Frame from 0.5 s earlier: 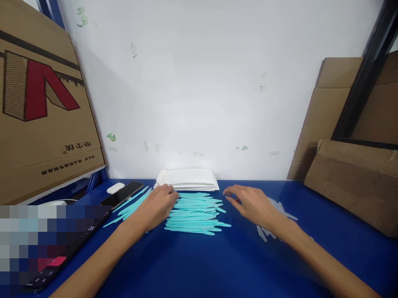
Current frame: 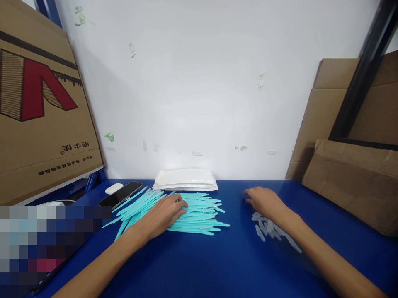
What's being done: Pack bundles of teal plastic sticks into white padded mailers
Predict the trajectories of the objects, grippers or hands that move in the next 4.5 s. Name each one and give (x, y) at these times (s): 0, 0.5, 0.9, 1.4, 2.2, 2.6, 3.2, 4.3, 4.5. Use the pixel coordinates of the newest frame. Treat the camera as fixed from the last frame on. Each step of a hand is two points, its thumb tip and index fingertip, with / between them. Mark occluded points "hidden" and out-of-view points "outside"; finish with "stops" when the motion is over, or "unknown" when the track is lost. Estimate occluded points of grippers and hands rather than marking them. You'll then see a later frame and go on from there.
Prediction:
teal plastic stick: hidden hidden (186, 199) (187, 200) (188, 201) (194, 203) (161, 186) hidden hidden
translucent plastic cap: hidden hidden (241, 199) (231, 193) (216, 201) (213, 204) (175, 183) hidden hidden
left hand: (185, 210)/(188, 208) (186, 207)/(184, 212) (184, 204)/(185, 206) (183, 202)/(186, 204) (185, 203)/(187, 204) (188, 205)/(194, 203) (146, 187)/(157, 188) (187, 226)/(189, 221) (190, 233)/(192, 227)
right hand: (251, 200)/(248, 199) (251, 198)/(244, 195) (250, 198)/(246, 202) (233, 193)/(233, 194) (221, 201)/(218, 200) (216, 205)/(211, 203) (225, 192)/(219, 188) (224, 202)/(220, 205) (234, 201)/(236, 205)

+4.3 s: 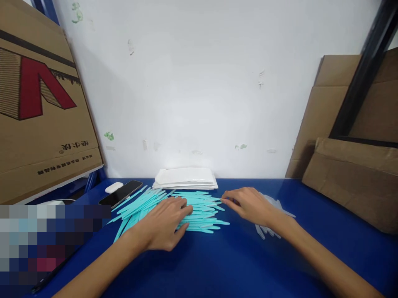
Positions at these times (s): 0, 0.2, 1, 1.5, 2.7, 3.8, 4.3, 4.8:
teal plastic stick: hidden hidden (195, 228) (195, 227) (196, 212) (151, 194) hidden hidden
translucent plastic cap: hidden hidden (251, 225) (220, 199) (208, 212) hidden hidden hidden
left hand: (187, 224)/(189, 219) (190, 231)/(192, 225) (193, 231)/(193, 229) (194, 229)/(193, 230) (198, 214)/(195, 214) (150, 193)/(146, 197) (201, 241)/(196, 236) (197, 229)/(194, 233)
right hand: (224, 200)/(220, 203) (234, 199)/(236, 203) (250, 226)/(253, 228) (225, 198)/(216, 197) (213, 214)/(206, 212) (223, 199)/(216, 198) (232, 197)/(227, 197) (264, 219)/(259, 216)

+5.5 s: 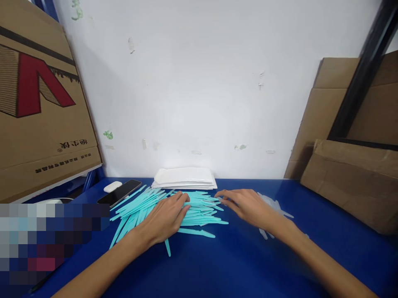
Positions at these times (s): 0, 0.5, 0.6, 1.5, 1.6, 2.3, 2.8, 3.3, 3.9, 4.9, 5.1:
teal plastic stick: (187, 204) (188, 202) (188, 202) (189, 201) (190, 200) (194, 206) (170, 189) (148, 197) hidden hidden hidden
translucent plastic cap: (219, 199) (216, 193) (215, 194) (215, 194) (216, 192) (209, 201) (182, 185) hidden hidden hidden hidden
teal plastic stick: (167, 243) (167, 243) (167, 243) (167, 243) (167, 243) (167, 243) (167, 243) (167, 243) (147, 242) (135, 241) (135, 241)
left hand: (188, 206)/(189, 206) (189, 204)/(188, 207) (189, 204)/(188, 207) (191, 203)/(190, 206) (190, 202)/(189, 204) (192, 208)/(189, 214) (168, 191)/(165, 193) (147, 197)/(142, 199) (160, 213)/(156, 215) (166, 202)/(168, 200) (165, 200)/(166, 202)
right hand: (223, 200)/(215, 197) (219, 190)/(224, 194) (217, 192)/(223, 195) (216, 195)/(221, 198) (219, 191)/(221, 195) (214, 200)/(218, 203) (224, 183)/(222, 184) (218, 193)/(218, 195) (214, 197)/(214, 199) (213, 204)/(212, 206) (212, 204)/(212, 207)

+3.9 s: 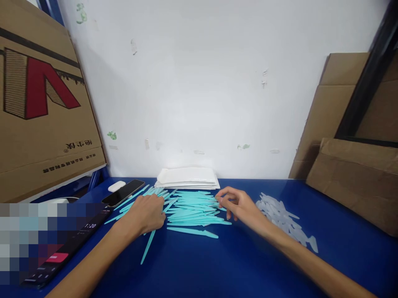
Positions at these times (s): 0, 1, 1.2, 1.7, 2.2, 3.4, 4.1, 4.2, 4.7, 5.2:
teal plastic stick: (150, 242) (139, 240) (139, 240) (139, 240) (139, 240) hidden hidden hidden hidden hidden
teal plastic stick: (195, 232) (195, 232) (195, 232) (195, 232) (195, 232) (201, 226) (196, 201) (198, 203) (198, 210) (152, 190)
translucent plastic cap: hidden hidden hidden hidden hidden (234, 194) (213, 200) (211, 203) (210, 210) hidden
left hand: (163, 212)/(159, 214) (169, 202)/(170, 199) (168, 200)/(168, 201) (165, 200)/(168, 196) (178, 198)/(177, 202) (205, 227)/(204, 229) (194, 207)/(201, 206) (195, 209)/(203, 208) (198, 215)/(208, 213) (145, 191)/(150, 190)
right hand: (217, 197)/(217, 199) (216, 204)/(215, 206) (215, 204)/(214, 207) (218, 203)/(215, 204) (224, 198)/(220, 196) (236, 195)/(237, 198) (220, 203)/(214, 201) (219, 205)/(212, 203) (213, 212)/(207, 211) (224, 197)/(215, 195)

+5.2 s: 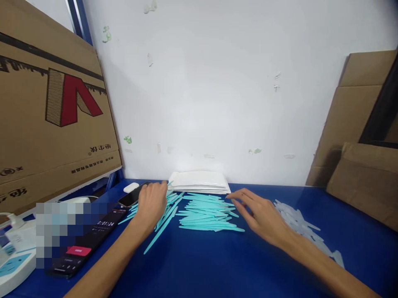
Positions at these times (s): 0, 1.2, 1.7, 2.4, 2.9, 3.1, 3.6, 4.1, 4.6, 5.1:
teal plastic stick: hidden hidden hidden (205, 217) (204, 203) (205, 204) (205, 203) (205, 204) (210, 210) (186, 192)
translucent plastic cap: hidden (269, 211) (258, 209) (237, 202) (229, 205) (226, 205) (228, 203) (228, 204) (225, 212) hidden
left hand: (159, 192)/(163, 192) (205, 223)/(208, 215) (204, 221)/(205, 221) (204, 218)/(206, 223) (199, 204)/(201, 207) (199, 205)/(204, 208) (200, 204)/(204, 208) (199, 206)/(205, 207) (203, 210)/(211, 210) (173, 196)/(183, 195)
right hand: (237, 202)/(227, 199) (273, 209)/(272, 207) (265, 207)/(264, 211) (242, 203)/(242, 205) (235, 203)/(232, 205) (234, 204)/(230, 205) (234, 203)/(230, 203) (234, 203)/(230, 204) (228, 214)/(223, 212) (235, 202)/(227, 194)

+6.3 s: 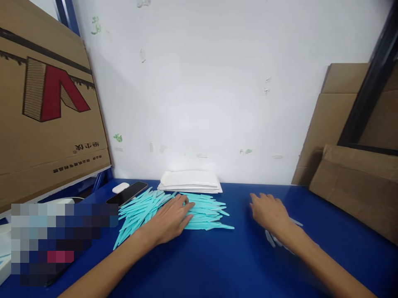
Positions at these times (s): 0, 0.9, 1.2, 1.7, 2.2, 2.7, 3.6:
teal plastic stick: hidden hidden hidden (193, 204) (194, 203) (195, 203) (200, 209)
translucent plastic cap: hidden (243, 201) (239, 196) (224, 204) (224, 199) (221, 202) (216, 210)
left hand: (192, 215)/(196, 207) (191, 213)/(194, 213) (190, 211)/(193, 213) (189, 206)/(195, 208) (182, 212)/(196, 208) (185, 209)/(197, 207) (195, 211)/(202, 211)
right hand: (254, 203)/(253, 199) (260, 210)/(244, 206) (253, 207)/(238, 197) (229, 200)/(226, 203) (226, 196)/(223, 196) (223, 198)/(221, 198) (220, 207)/(220, 210)

